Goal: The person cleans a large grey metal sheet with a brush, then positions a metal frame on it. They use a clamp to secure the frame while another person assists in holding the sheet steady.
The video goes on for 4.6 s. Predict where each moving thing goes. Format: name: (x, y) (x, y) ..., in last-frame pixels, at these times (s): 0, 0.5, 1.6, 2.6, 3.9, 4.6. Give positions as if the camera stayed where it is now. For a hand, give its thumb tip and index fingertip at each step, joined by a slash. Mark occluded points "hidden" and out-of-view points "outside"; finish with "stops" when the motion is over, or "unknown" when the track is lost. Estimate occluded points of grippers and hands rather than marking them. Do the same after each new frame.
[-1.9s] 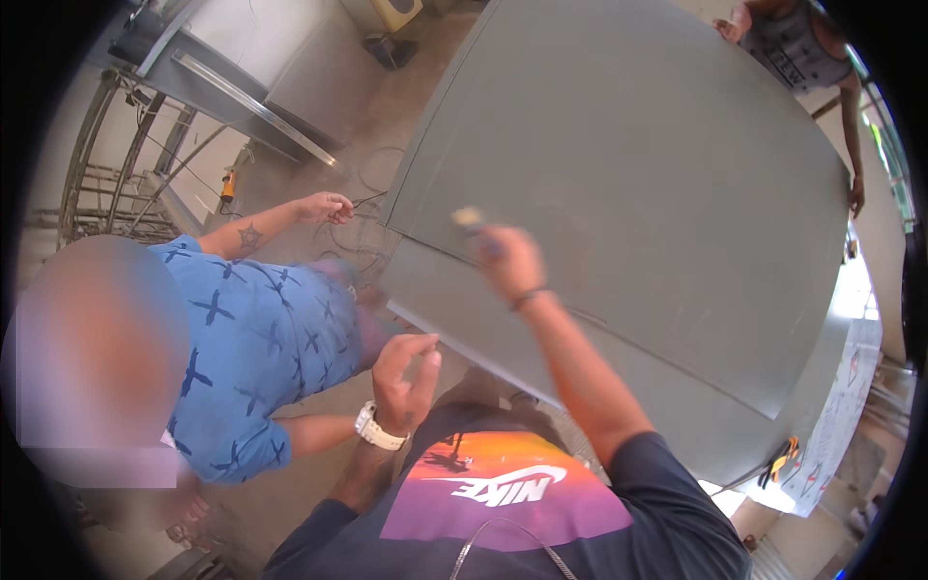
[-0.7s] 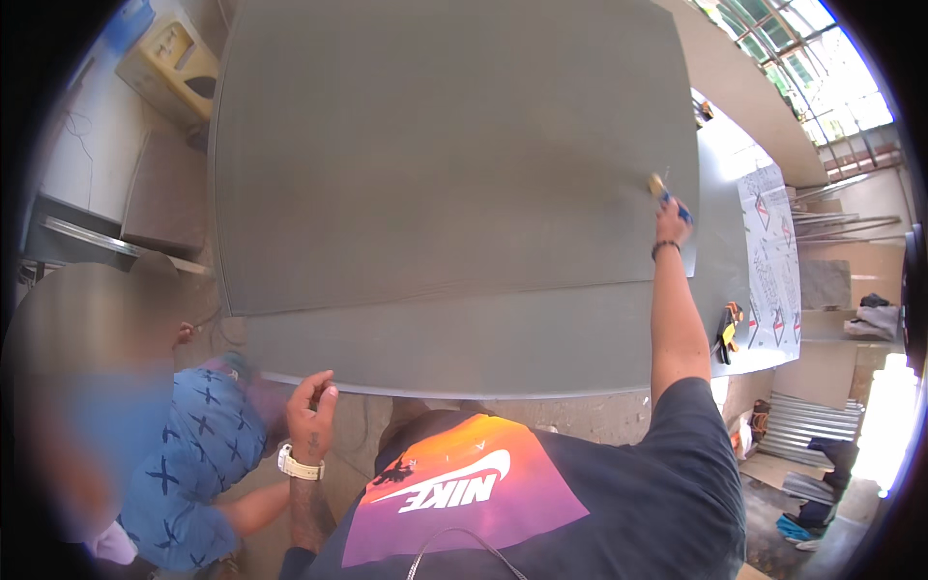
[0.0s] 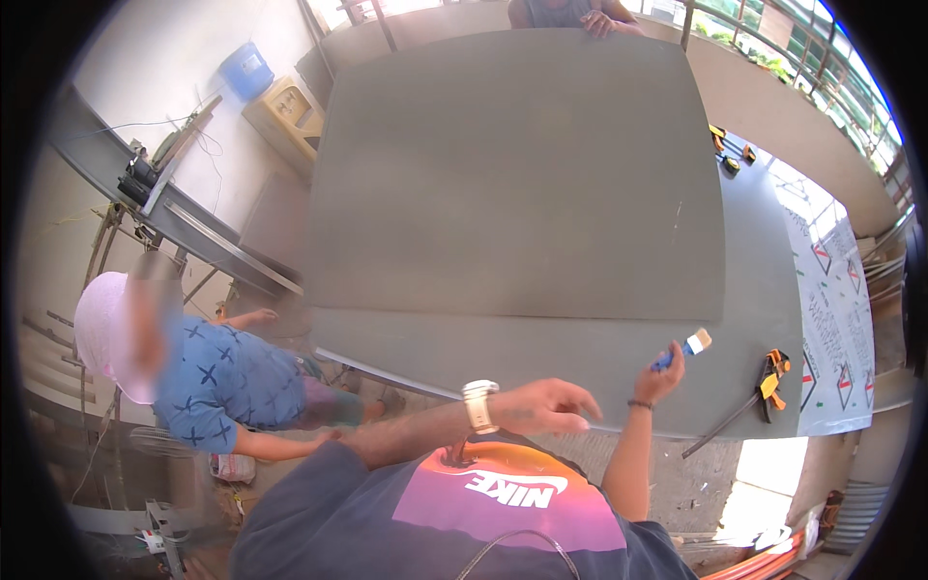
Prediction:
blue-handled paintbrush: (684, 349) (676, 336) (569, 349) (544, 347) (542, 346) (552, 351)
left hand: (581, 427)/(590, 422) (469, 348)/(467, 329) (445, 352)/(441, 346) (421, 347)/(418, 343) (421, 345)/(417, 342) (429, 350)/(424, 346)
right hand: (662, 354)/(672, 340) (655, 342)/(664, 328) (546, 373)/(553, 354) (523, 373)/(529, 352) (522, 371)/(526, 350) (531, 377)/(536, 355)

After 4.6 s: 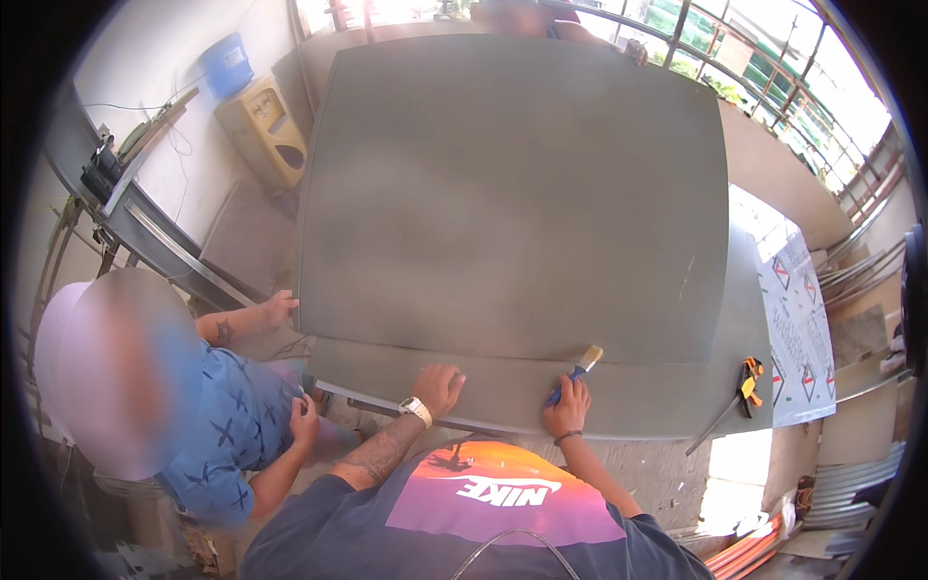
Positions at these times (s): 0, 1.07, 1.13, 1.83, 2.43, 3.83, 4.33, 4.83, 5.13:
blue-handled paintbrush: (577, 373) (577, 375) (576, 375) (576, 372) (577, 372) (573, 363) (595, 365) stops
large grey metal sheet: (510, 200) (478, 236) (475, 235) (440, 248) (414, 251) (433, 266) (437, 277) (458, 269) (450, 263)
left hand: (462, 379)/(456, 375) (459, 380)/(453, 374) (458, 379)/(454, 373) (460, 375)/(453, 359) (302, 380)/(274, 374) (458, 405)/(434, 381) (500, 425)/(494, 400) (454, 383)/(435, 356) (447, 381)/(428, 355)
right hand: (558, 398)/(563, 377) (556, 401)/(562, 376) (557, 401)/(562, 376) (557, 398)/(562, 374) (559, 393)/(564, 374) (555, 392)/(560, 371) (575, 390)/(583, 370) stops

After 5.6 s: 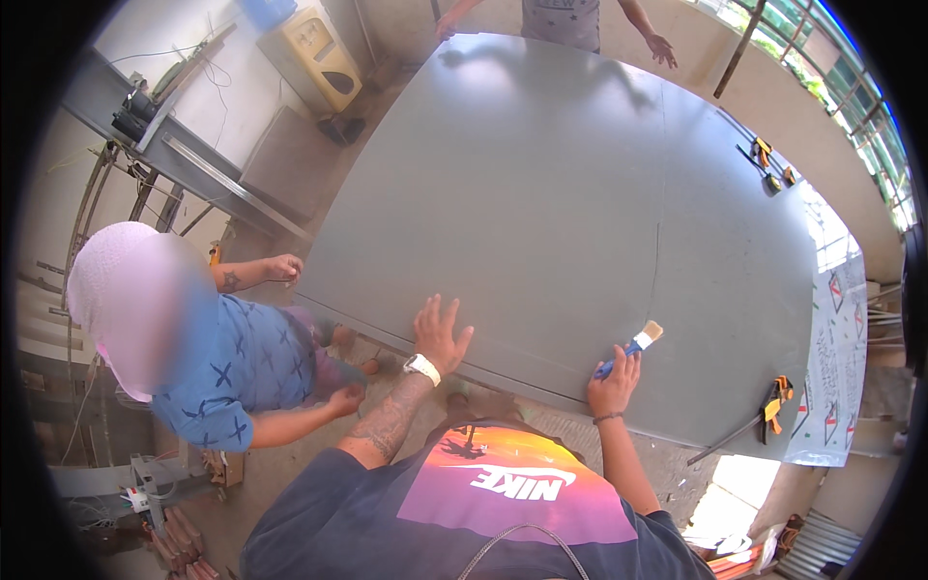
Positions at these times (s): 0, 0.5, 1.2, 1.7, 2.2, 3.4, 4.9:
blue-handled paintbrush: (632, 348) (628, 342) (637, 348) (608, 328) (624, 329) (596, 425) (628, 374)
large grey metal sheet: (486, 210) (486, 210) (486, 210) (486, 210) (486, 210) (501, 230) (556, 215)
left hand: (470, 331)/(454, 300) (463, 325)/(448, 295) (468, 324)/(455, 299) (464, 344)/(469, 331) (462, 320)/(465, 325) (425, 329)/(425, 327) (447, 332)/(451, 301)
right hand: (606, 366)/(620, 347) (600, 363)/(613, 343) (612, 368)/(623, 351) (598, 352)/(603, 348) (613, 339)/(617, 338) (581, 421)/(598, 403) (619, 385)/(628, 364)

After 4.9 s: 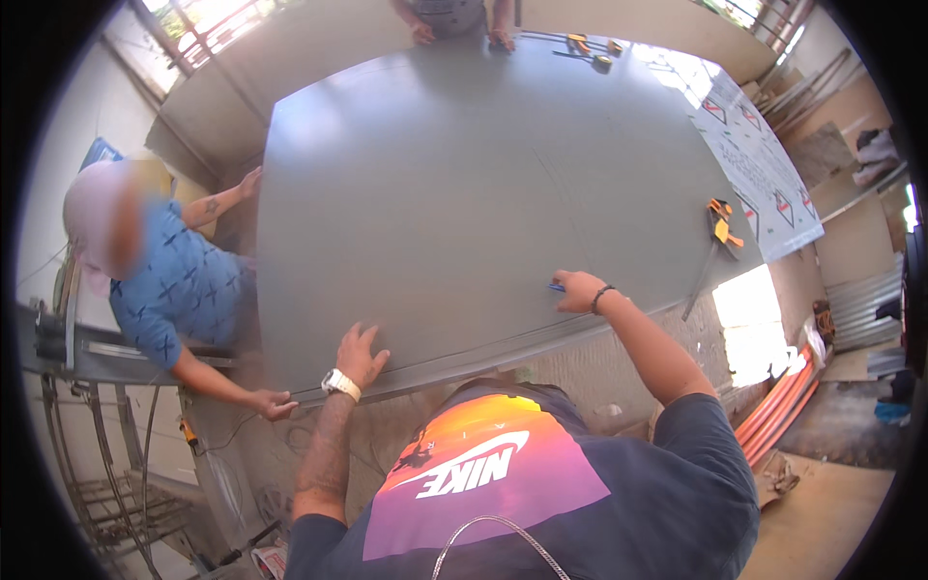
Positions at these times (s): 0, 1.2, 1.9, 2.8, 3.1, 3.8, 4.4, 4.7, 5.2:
blue-handled paintbrush: (560, 287) (649, 260) stops
large grey metal sheet: (413, 203) (430, 200) (409, 216) (400, 215) (390, 217) (404, 236) stops
orange and black bar clamp: (721, 232) (721, 232) (721, 232) (721, 232) (721, 232) (738, 219) (497, 372) (437, 506) (377, 500)
left hand: (387, 354)/(375, 328) (444, 371)/(414, 354) (466, 349)/(436, 378) (467, 350)/(445, 369) (468, 353)/(439, 369) (550, 398)/(532, 390) (464, 412)/(419, 402) (428, 482)/(413, 475) (355, 500)/(344, 483)
right hand: (561, 303)/(558, 281) (610, 265)/(618, 238) (568, 312)/(563, 281) (585, 297)/(583, 277) (682, 261)/(697, 249) (720, 249)/(719, 248) (580, 355)/(565, 348) (519, 439)/(500, 436) (458, 453)/(446, 447)

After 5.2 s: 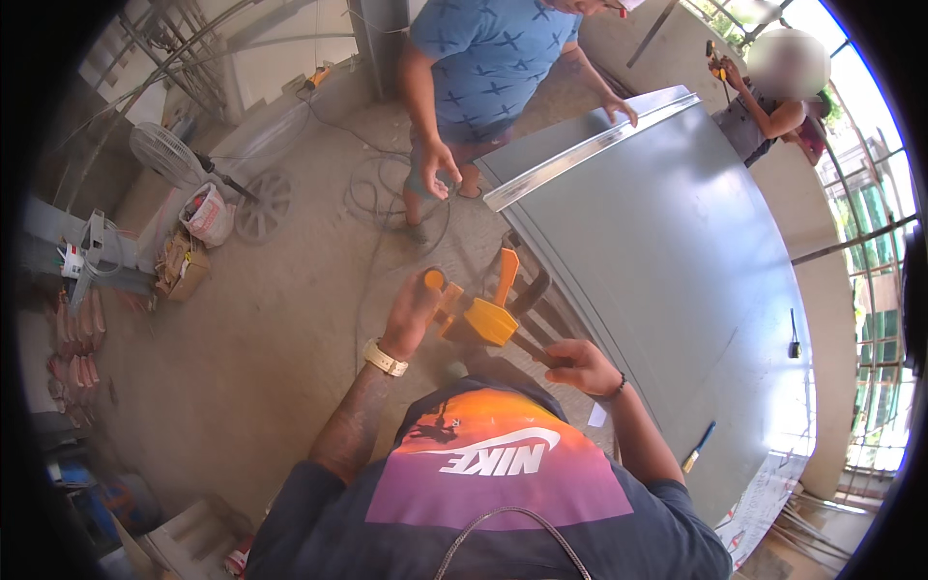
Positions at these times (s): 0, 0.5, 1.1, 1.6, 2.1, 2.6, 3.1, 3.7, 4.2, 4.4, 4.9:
orange and black bar clamp: (490, 320) (591, 243) (487, 240) (446, 255) (455, 267) (480, 273) (492, 248) (498, 227) (498, 214) (502, 206) (499, 185)
long silver metal frame bar: (594, 145) (594, 145) (594, 145) (594, 145) (594, 145) (594, 145) (594, 145) (574, 170) (576, 169) (574, 167) (575, 180)
left hand: (438, 289)/(441, 270) (537, 222)/(537, 206) (500, 222)/(499, 241) (507, 262)/(499, 274) (499, 242)/(492, 269) (497, 257)/(502, 275) (475, 246)/(483, 254) (499, 226)/(501, 230) (500, 231)/(503, 233) (501, 228)/(505, 231) (475, 251)/(487, 253)
right hand: (552, 376)/(544, 362) (571, 292)/(571, 252) (472, 301)/(497, 277) (441, 301)/(450, 305) (445, 322)/(453, 316) (469, 307)/(465, 312) (477, 287)/(473, 296) (479, 276)/(483, 290) (487, 263)/(482, 274) (488, 258)/(486, 266) (488, 236)/(485, 247)

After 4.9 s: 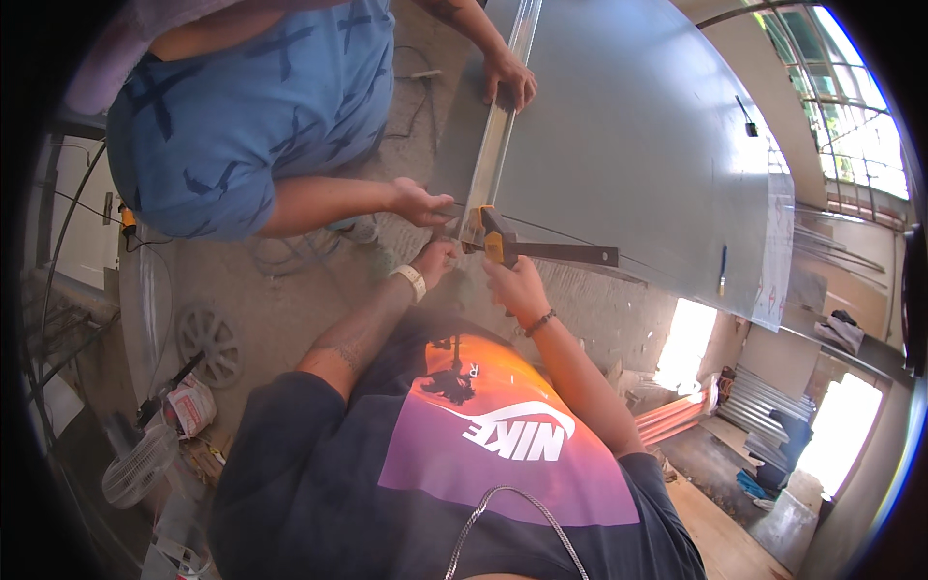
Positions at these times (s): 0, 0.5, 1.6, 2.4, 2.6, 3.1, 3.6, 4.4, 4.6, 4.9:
left hand: (456, 254)/(462, 239) (468, 256)/(474, 226) (461, 252)/(462, 227) (477, 241)/(478, 240) stops
right hand: (487, 263)/(490, 272) (496, 266)/(501, 257) (499, 261)/(504, 261) (499, 263)/(503, 249) (500, 264)/(503, 252) (499, 262)/(503, 247) (503, 268)/(506, 243) (502, 269)/(502, 242) (506, 275)/(503, 249) (499, 270)/(499, 250)

